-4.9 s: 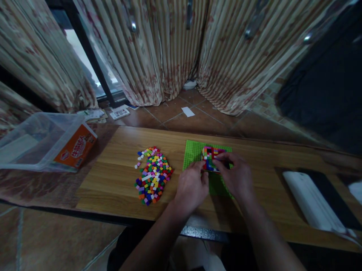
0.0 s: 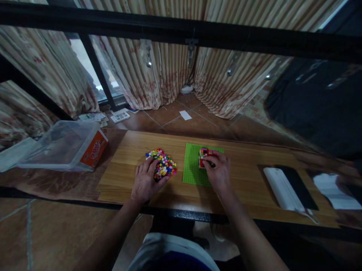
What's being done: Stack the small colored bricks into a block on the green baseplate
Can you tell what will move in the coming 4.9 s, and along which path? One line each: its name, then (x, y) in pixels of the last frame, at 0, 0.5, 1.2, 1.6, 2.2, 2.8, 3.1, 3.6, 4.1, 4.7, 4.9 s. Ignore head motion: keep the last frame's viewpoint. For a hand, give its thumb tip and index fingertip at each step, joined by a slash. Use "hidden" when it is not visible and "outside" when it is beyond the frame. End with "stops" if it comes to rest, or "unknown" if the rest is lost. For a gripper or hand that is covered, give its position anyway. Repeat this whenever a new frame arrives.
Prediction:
small yellow brick: hidden hidden hidden hidden hidden (189, 160) (200, 158) (202, 157) (200, 153) (205, 155) (205, 155)
left hand: (167, 176)/(160, 161) (166, 176)/(159, 162) (162, 174)/(157, 161) (166, 171)/(170, 166) (170, 169)/(172, 170) (187, 162)/(190, 163) (198, 159)/(200, 160) (201, 159)/(202, 159) (201, 154)/(199, 160) (204, 156)/(200, 161) (204, 156)/(200, 161)
right hand: (205, 159)/(203, 160) (205, 158)/(205, 157) (225, 164)/(225, 159) (236, 168)/(239, 164) stops

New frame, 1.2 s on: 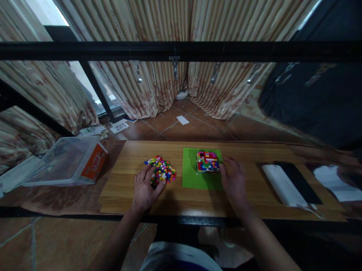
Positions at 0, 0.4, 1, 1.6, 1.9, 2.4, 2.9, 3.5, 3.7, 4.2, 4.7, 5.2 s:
small yellow brick: hidden hidden hidden (187, 165) (198, 162) (200, 160) (198, 157) (203, 159) (203, 159) hidden hidden hidden
left hand: (163, 180)/(157, 168) (166, 177)/(169, 172) (169, 175)/(172, 176) (185, 167)/(189, 167) (196, 163)/(199, 164) (199, 163)/(200, 163) (198, 158)/(198, 163) (202, 159)/(199, 164) (202, 160)/(199, 165) (178, 167)/(179, 168) (164, 173)/(167, 174) (198, 167)/(200, 166)
right hand: (223, 165)/(223, 160) (236, 168)/(238, 164) stops

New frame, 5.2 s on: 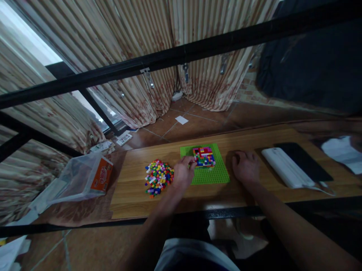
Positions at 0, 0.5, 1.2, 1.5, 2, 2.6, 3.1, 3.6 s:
small white brick: (195, 162) (196, 160) (196, 158) (197, 157) (197, 159) (198, 157) (193, 154) (196, 154)
left hand: (194, 163)/(196, 162) (196, 161)/(199, 163) (195, 161)/(199, 157) (195, 162)/(200, 156) (195, 162)/(200, 157) (196, 161)/(201, 157) (194, 157)/(193, 152) (197, 157)/(194, 152)

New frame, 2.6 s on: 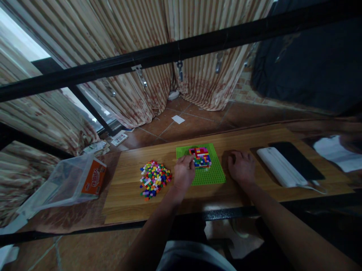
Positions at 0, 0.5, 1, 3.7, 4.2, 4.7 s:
left hand: (192, 162)/(196, 157) (190, 157)/(189, 152) (193, 157)/(190, 153) (148, 190)/(151, 187) (155, 182)/(158, 181) (141, 191)/(144, 189)

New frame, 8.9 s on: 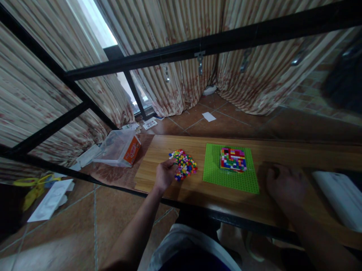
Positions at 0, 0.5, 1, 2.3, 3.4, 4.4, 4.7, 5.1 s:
small light-colored brick: hidden hidden (177, 161) hidden (219, 158) (218, 154) (222, 155) (222, 155)
left hand: (181, 165)/(179, 164) (180, 165)/(181, 164) (180, 164)/(180, 165) (180, 167)/(181, 166) (219, 162)/(221, 156) (218, 158)/(219, 152) (222, 157)/(219, 153) (222, 158)/(220, 152)

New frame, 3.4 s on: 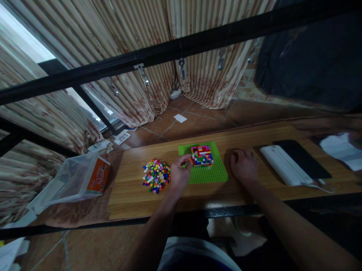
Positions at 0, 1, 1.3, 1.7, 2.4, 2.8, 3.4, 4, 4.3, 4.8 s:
small colored brick: hidden hidden hidden hidden hidden hidden hidden (191, 165) (197, 159) hidden
left hand: (191, 163)/(192, 157) (189, 159)/(190, 153) (193, 157)/(191, 153) (194, 158)/(191, 152) (168, 175)/(171, 170) (159, 186)/(162, 180) (164, 180)/(168, 180) (189, 167)/(192, 167) (196, 161)/(203, 160) (200, 162)/(206, 156)

